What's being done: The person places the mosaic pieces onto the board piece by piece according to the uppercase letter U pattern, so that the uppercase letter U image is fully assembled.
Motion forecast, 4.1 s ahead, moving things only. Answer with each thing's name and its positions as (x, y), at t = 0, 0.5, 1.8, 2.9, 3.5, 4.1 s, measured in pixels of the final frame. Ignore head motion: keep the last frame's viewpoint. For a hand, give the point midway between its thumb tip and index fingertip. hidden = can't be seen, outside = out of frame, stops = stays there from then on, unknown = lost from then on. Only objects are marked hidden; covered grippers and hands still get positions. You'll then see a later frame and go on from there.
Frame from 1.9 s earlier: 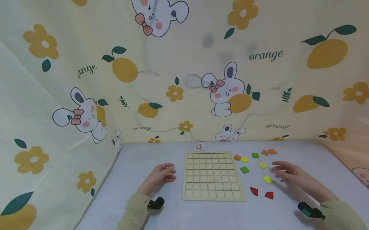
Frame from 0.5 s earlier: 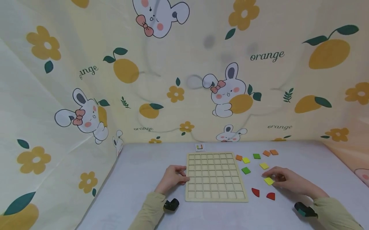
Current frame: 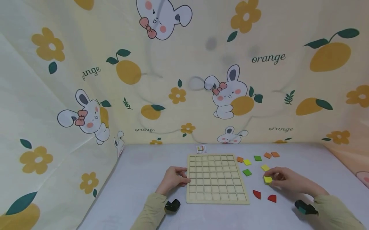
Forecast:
yellow square tile: (268, 180) (244, 162) (199, 165) stops
right hand: (269, 180) (245, 162) (202, 164) (202, 163) (234, 162) (260, 162)

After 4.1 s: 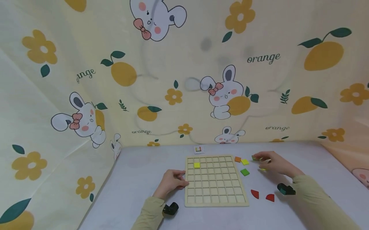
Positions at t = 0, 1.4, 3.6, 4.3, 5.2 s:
yellow square tile: (262, 169) (261, 166) (202, 171) stops
right hand: (258, 162) (263, 166) (204, 169) (218, 160) (248, 159)

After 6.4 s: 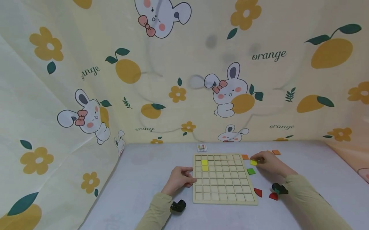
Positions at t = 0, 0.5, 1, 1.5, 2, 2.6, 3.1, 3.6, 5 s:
yellow square tile: (254, 162) (249, 161) (226, 164) (210, 173) (206, 175) stops
right hand: (256, 162) (252, 160) (230, 163) (213, 172) (209, 174) (208, 174) (209, 173) (209, 172) (229, 170)

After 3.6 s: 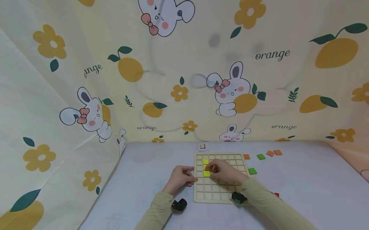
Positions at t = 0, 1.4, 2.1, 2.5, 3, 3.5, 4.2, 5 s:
red quarter-circle tile: (260, 192) (260, 192) (260, 192) (259, 192) (259, 192) (258, 192) (259, 192) (245, 175)
right hand: (211, 172) (231, 170) (261, 189) (262, 192) (262, 193) (261, 193) (262, 190) (249, 173)

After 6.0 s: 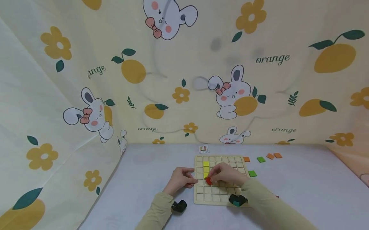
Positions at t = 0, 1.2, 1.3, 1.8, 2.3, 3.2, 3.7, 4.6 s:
green square tile: (252, 174) (252, 174) (252, 174) (252, 174) (252, 174) (252, 174) (253, 174) (244, 173)
right hand: (212, 178) (210, 181) (211, 181) (220, 177) (251, 178) (257, 175) (256, 175) (248, 173)

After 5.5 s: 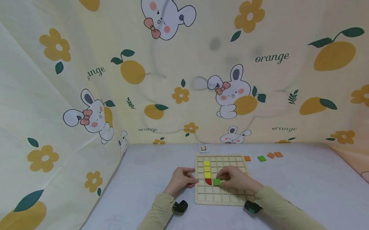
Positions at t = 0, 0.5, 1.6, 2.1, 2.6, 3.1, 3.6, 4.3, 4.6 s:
green square tile: (262, 158) (262, 158) (262, 158) (262, 158) (262, 158) (262, 160) (265, 164) (259, 165) (247, 167)
right hand: (221, 181) (220, 181) (241, 162) (258, 157) (263, 159) (266, 160) (269, 165) (261, 166) (250, 168)

